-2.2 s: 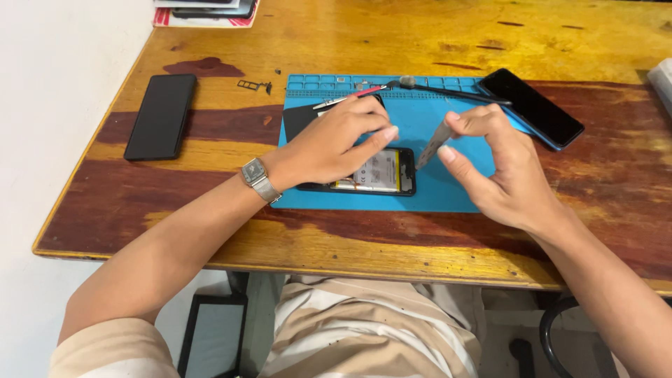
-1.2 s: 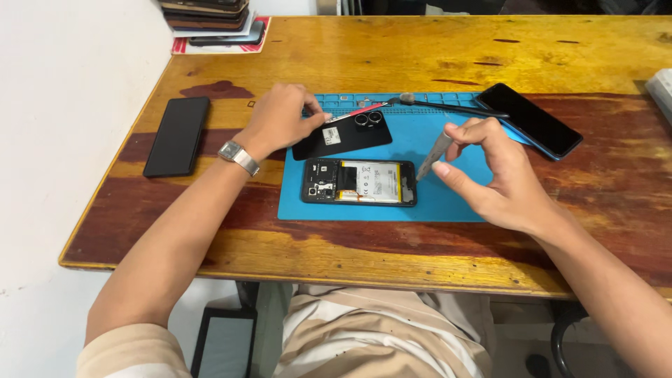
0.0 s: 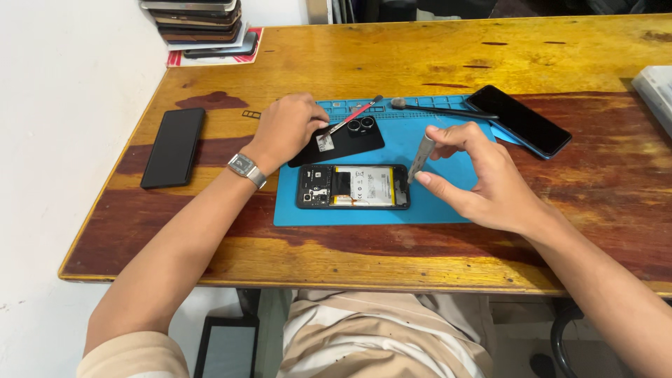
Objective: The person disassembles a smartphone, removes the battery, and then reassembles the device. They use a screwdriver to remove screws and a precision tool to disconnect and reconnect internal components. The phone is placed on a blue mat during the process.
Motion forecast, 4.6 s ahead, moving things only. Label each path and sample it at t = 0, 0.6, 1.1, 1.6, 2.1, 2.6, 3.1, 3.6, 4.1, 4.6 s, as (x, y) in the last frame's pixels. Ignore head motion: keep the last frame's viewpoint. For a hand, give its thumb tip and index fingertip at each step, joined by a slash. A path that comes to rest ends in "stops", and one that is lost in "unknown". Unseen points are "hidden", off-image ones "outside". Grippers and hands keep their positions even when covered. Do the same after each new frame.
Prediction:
grey precision screwdriver: (422, 155) (425, 152) (420, 154) (424, 154) (460, 130) (458, 136) (451, 140) (426, 160) (419, 166) (416, 172)
left hand: (323, 123)/(324, 122) (325, 120)/(320, 118) (357, 139)/(354, 146) (383, 159)/(379, 164) (386, 147)/(394, 152) (389, 151)/(397, 160) (392, 158)/(399, 163) (385, 205)/(400, 201) (380, 208)/(397, 204) (373, 191)/(398, 186)
right hand: (422, 181)/(430, 135) (423, 181)/(432, 131) (419, 180)/(429, 135) (425, 172)/(436, 130) (458, 142)/(505, 116) (456, 147)/(508, 128) (451, 151)/(496, 134) (429, 174)/(444, 141) (426, 179)/(433, 143) (423, 183)/(435, 156)

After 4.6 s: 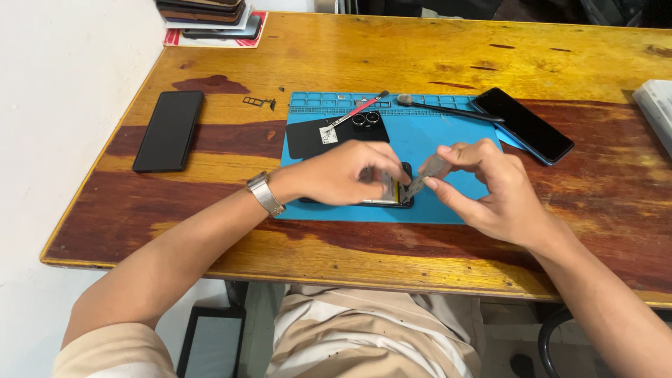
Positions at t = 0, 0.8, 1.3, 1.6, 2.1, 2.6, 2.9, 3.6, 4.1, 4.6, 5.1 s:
grey precision screwdriver: (426, 173) (424, 171) (424, 172) (424, 173) (423, 170) (423, 170) (423, 170) (477, 141) (470, 142) (450, 143) (439, 151)
left hand: (380, 190)/(405, 187) (309, 105)/(318, 102) (312, 112)/(314, 110) (326, 122)/(322, 117) (335, 120)/(325, 120) (363, 138)/(356, 135) (363, 142)/(358, 140) (400, 148)/(401, 162) (401, 153)/(401, 166) (395, 176)/(406, 176) (392, 185)/(401, 186)
right hand: (432, 185)/(448, 158) (430, 186)/(439, 159) (425, 190)/(435, 156) (428, 190)/(439, 160) (427, 191)/(439, 156) (429, 180)/(441, 154) (431, 181)/(441, 153) (479, 149)/(541, 136) (472, 149)/(528, 139) (448, 151)/(480, 127) (439, 160)/(463, 134)

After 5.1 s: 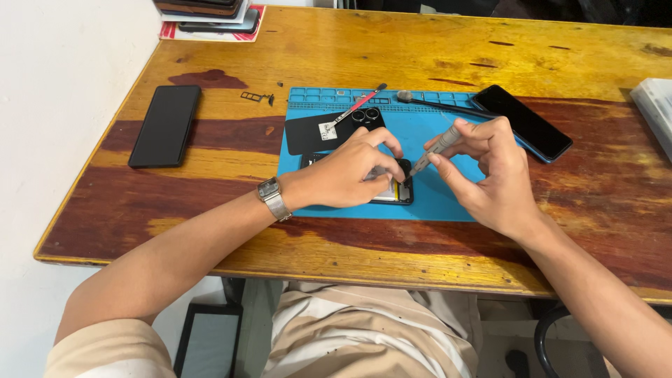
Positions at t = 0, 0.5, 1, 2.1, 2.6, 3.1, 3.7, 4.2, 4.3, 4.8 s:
grey precision screwdriver: (436, 149) (437, 146) (426, 148) (419, 147) (420, 150) (424, 154) (428, 151) (474, 140) stops
left hand: (389, 183)/(398, 184) (387, 176)/(399, 175) (376, 161)/(394, 153) (294, 96)/(302, 92) (342, 125)/(339, 116) (361, 153)/(363, 147) (369, 150)/(363, 145) (397, 159)/(395, 165) (399, 160)/(396, 165) (396, 143)/(397, 159)
right hand: (436, 158)/(461, 132) (436, 154)/(458, 129) (431, 162)/(443, 137) (425, 173)/(436, 138) (424, 178)/(437, 143) (424, 176)/(436, 141) (426, 169)/(441, 132) (466, 150)/(525, 130) (469, 150)/(530, 130) (470, 149)/(532, 123)

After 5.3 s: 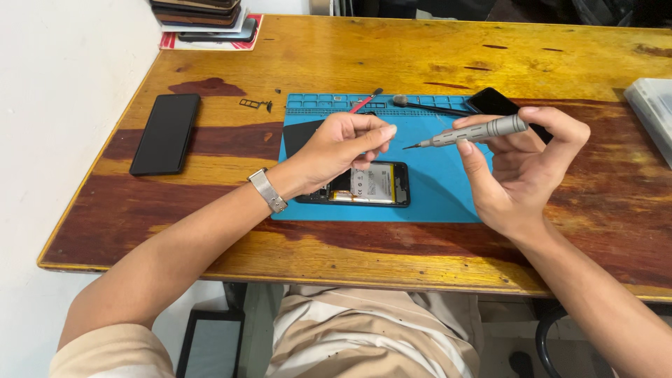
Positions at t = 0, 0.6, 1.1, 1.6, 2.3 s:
grey precision screwdriver: (469, 133) (465, 141) (462, 141) (460, 142) (414, 68)
left hand: (390, 131)/(388, 148) (392, 135)/(383, 150) (392, 135)/(389, 149) (391, 134)/(392, 145) (368, 96)/(366, 104)
right hand: (465, 142)/(523, 115) (459, 148)/(517, 136) (455, 150)/(514, 134) (453, 151)/(512, 141) (413, 87)/(457, 53)

